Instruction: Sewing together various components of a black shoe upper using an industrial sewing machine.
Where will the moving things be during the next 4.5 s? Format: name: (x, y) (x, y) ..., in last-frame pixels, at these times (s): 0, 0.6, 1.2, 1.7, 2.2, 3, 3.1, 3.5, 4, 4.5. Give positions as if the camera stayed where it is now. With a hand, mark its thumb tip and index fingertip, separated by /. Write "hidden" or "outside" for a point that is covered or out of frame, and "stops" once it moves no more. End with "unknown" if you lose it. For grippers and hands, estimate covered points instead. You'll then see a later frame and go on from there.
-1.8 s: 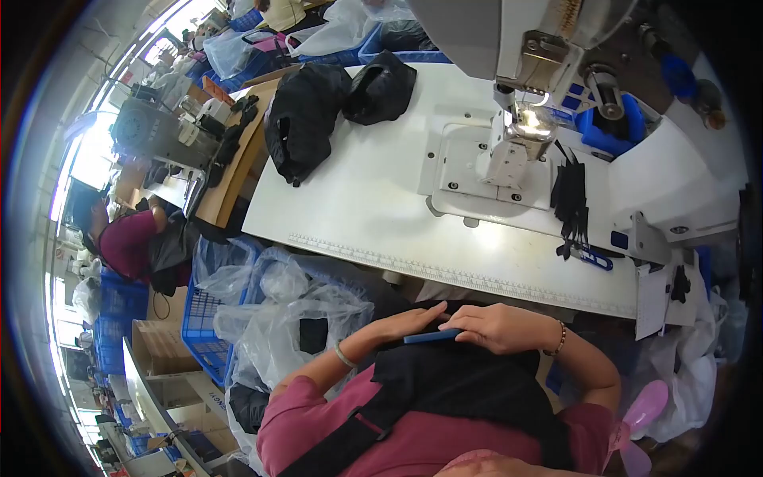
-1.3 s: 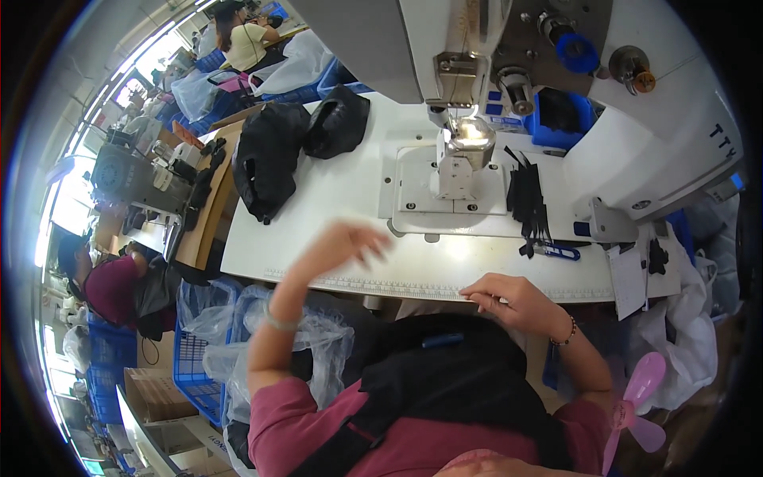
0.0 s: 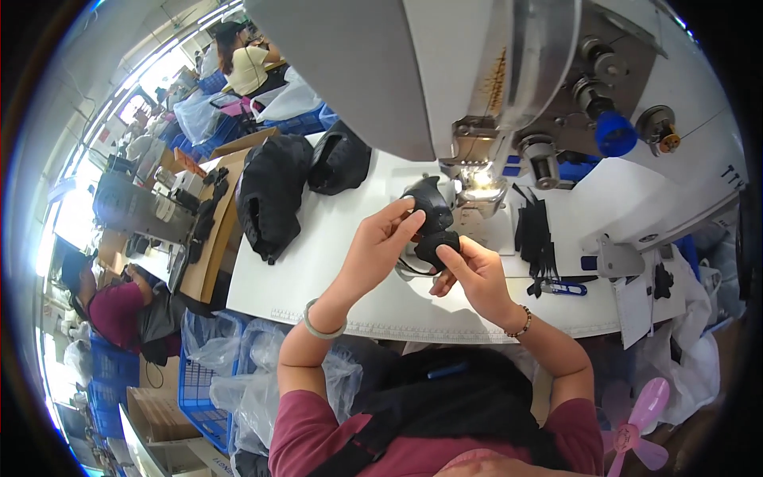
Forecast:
black shoe upper: (429, 217) (457, 210) (461, 216) (452, 208) stops
black webbing strip: hidden hidden hidden (548, 268) (509, 274) (493, 272) (493, 273) (488, 272) (483, 270) (452, 196)
left hand: (417, 215)/(419, 208) (447, 176)/(447, 189) (441, 177)/(439, 178) (432, 229)/(430, 222) (487, 269)/(504, 257) (489, 277)/(492, 263) (490, 276)/(491, 263) (483, 272)/(482, 262) (469, 271)/(467, 269) (431, 192)/(434, 193)
right hand: (443, 251)/(438, 261) (470, 216)/(462, 222) (477, 236)/(471, 236) (555, 263)/(563, 257) (515, 270)/(514, 272) (498, 274)/(501, 267) (498, 274)/(501, 267) (492, 276)/(494, 267) (486, 286)/(485, 261) (469, 215)/(478, 213)

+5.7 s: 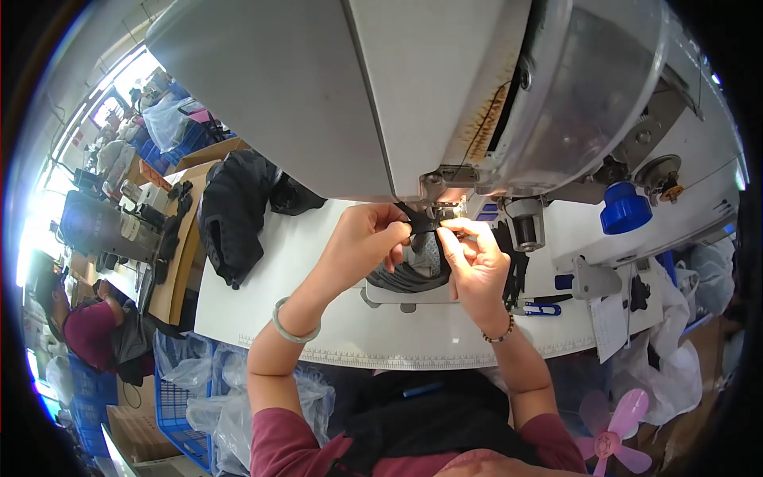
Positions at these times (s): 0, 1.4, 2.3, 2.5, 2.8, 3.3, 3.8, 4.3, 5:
black shoe upper: (416, 262) (419, 256) (413, 272) (405, 276) (338, 303) (318, 298) (332, 297) (319, 299) (295, 281)
black webbing strip: (424, 225) (431, 226) hidden hidden hidden hidden (358, 313) hidden hidden
left hand: (406, 228)/(407, 233) (422, 222)/(422, 217) (400, 205)/(402, 213) (403, 209)/(407, 212) (338, 295)/(337, 278) (325, 286)/(337, 240) (331, 283)/(333, 246) (302, 295)/(280, 275) (334, 338)/(345, 351)
right hand: (442, 237)/(444, 226) (442, 252)/(440, 236) (437, 247)/(456, 231) (428, 257)/(448, 251) (378, 307)/(371, 251) (349, 285)/(341, 265) (380, 327)/(360, 322) (359, 304)/(356, 293) (341, 335)/(339, 328)

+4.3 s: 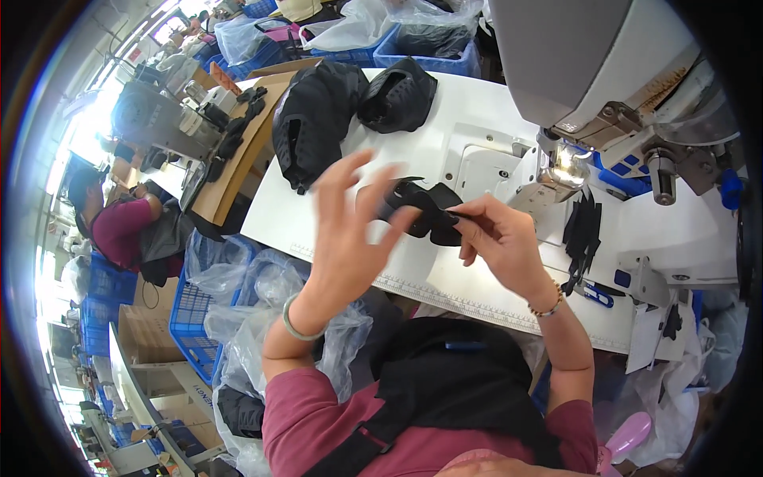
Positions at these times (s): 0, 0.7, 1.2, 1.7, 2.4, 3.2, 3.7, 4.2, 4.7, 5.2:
black shoe upper: (421, 210) (390, 189) (409, 189) (396, 212) (300, 144) (301, 160) stops
black shoe upper: hidden hidden hidden hidden hidden (393, 92) (394, 87) (385, 99) (422, 183) (343, 219)
left hand: (401, 203)/(389, 172) (409, 262)/(414, 279) (429, 239)/(446, 245) (360, 206)/(385, 202) (274, 144)/(268, 131) (408, 117)/(393, 95) (400, 113)/(390, 97) (383, 96)/(374, 105) (400, 169)/(412, 177) (311, 227)/(318, 210)
right hand: (454, 229)/(451, 217) (419, 260)/(418, 252) (457, 225)/(448, 221) (435, 273)/(429, 269) (431, 272)/(421, 262) (432, 259)/(422, 250) (434, 256)/(426, 248) (429, 257)/(422, 250) (437, 242)/(435, 226) (448, 265)/(441, 252)

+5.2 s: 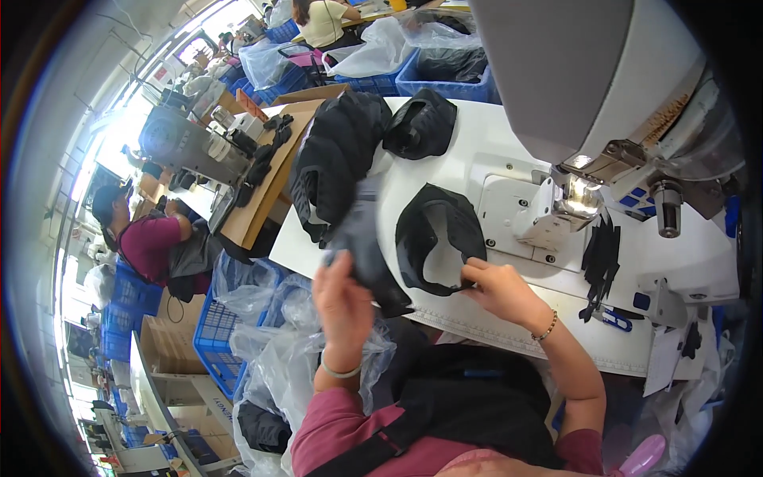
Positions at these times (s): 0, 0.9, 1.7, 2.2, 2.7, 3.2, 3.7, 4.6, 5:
black shoe upper: (366, 250) (426, 226) (544, 213) (545, 213) (534, 207) (528, 220) (535, 220) stops
black shoe upper: (439, 229) (502, 170) hidden hidden (485, 161) (419, 118) (435, 147) stops
black webbing strip: hidden hidden hidden hidden hidden hidden (593, 285) (544, 288) (539, 290)
left hand: (334, 260)/(341, 244) (406, 213)/(435, 212) (535, 172)/(536, 181) (537, 170)/(543, 176) (483, 139)/(489, 127) (384, 122)/(381, 99) (422, 158)/(422, 133) (538, 272)/(542, 282) (523, 285)/(523, 287)
right hand: (467, 294)/(460, 281) (442, 279)/(436, 267) (556, 219)/(543, 224) (553, 226)/(544, 224) (558, 223)/(550, 217) (563, 220)/(550, 227) (594, 283)/(598, 278) (547, 306)/(555, 302) (542, 304)/(548, 293)

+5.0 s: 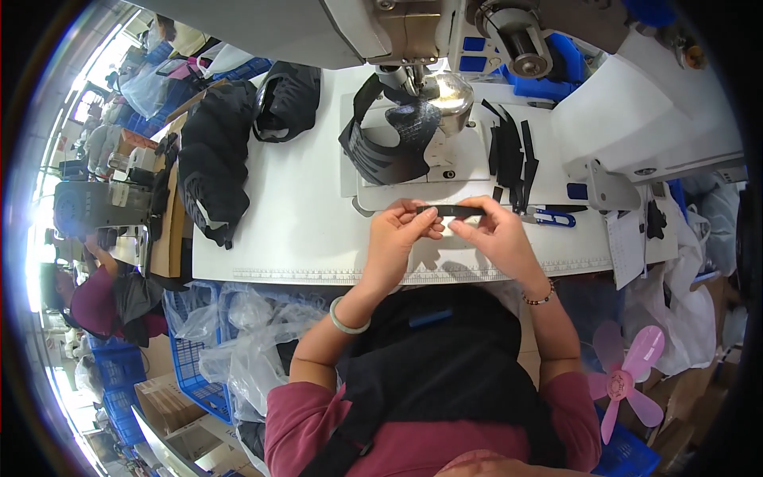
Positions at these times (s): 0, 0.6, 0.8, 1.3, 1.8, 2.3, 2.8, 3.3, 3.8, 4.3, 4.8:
black webbing strip: (451, 211) (451, 204) (455, 223) (446, 222) (439, 217) (444, 217) (404, 111) (416, 121) (420, 115) (419, 115) hidden
left hand: (429, 211)/(432, 213) (429, 225)/(429, 211) (438, 215)/(451, 205) (441, 227)/(441, 212) (433, 216)/(431, 205) (428, 215)/(426, 209) (373, 108)/(380, 108) (390, 114)/(397, 121) (398, 113)/(401, 118) (404, 107)/(409, 110) (389, 99)/(393, 95)
right hand: (459, 226)/(464, 212) (462, 214)/(458, 211) (462, 225)/(459, 221) (453, 224)/(459, 214) (443, 223)/(447, 213) (450, 235)/(450, 208) (426, 122)/(446, 131) (428, 144)/(438, 126) (428, 139)/(428, 114) (424, 145)/(425, 119) (426, 131)/(433, 125)

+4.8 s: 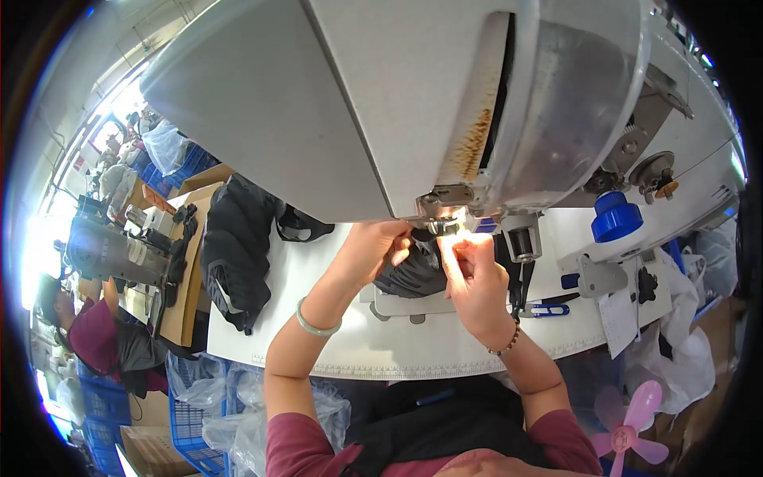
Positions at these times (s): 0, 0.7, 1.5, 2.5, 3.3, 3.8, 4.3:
black shoe upper: (414, 270) (408, 279) (330, 321) (313, 328) (229, 278) stops
black shoe upper: (303, 225) (303, 225) (303, 225) (303, 225) (303, 225) (303, 192) (373, 277)
left hand: (407, 221)/(411, 218) (413, 214)/(413, 220) (335, 312)/(344, 263) (274, 324)/(285, 320) (190, 275)/(179, 275) (321, 210)/(302, 204) (332, 261)/(353, 262)
right hand: (439, 253)/(445, 247) (438, 256)/(460, 257) (364, 311)/(349, 289) (359, 361)/(360, 347) (256, 337)/(241, 320) (361, 343)/(345, 331) (388, 320)/(378, 312)

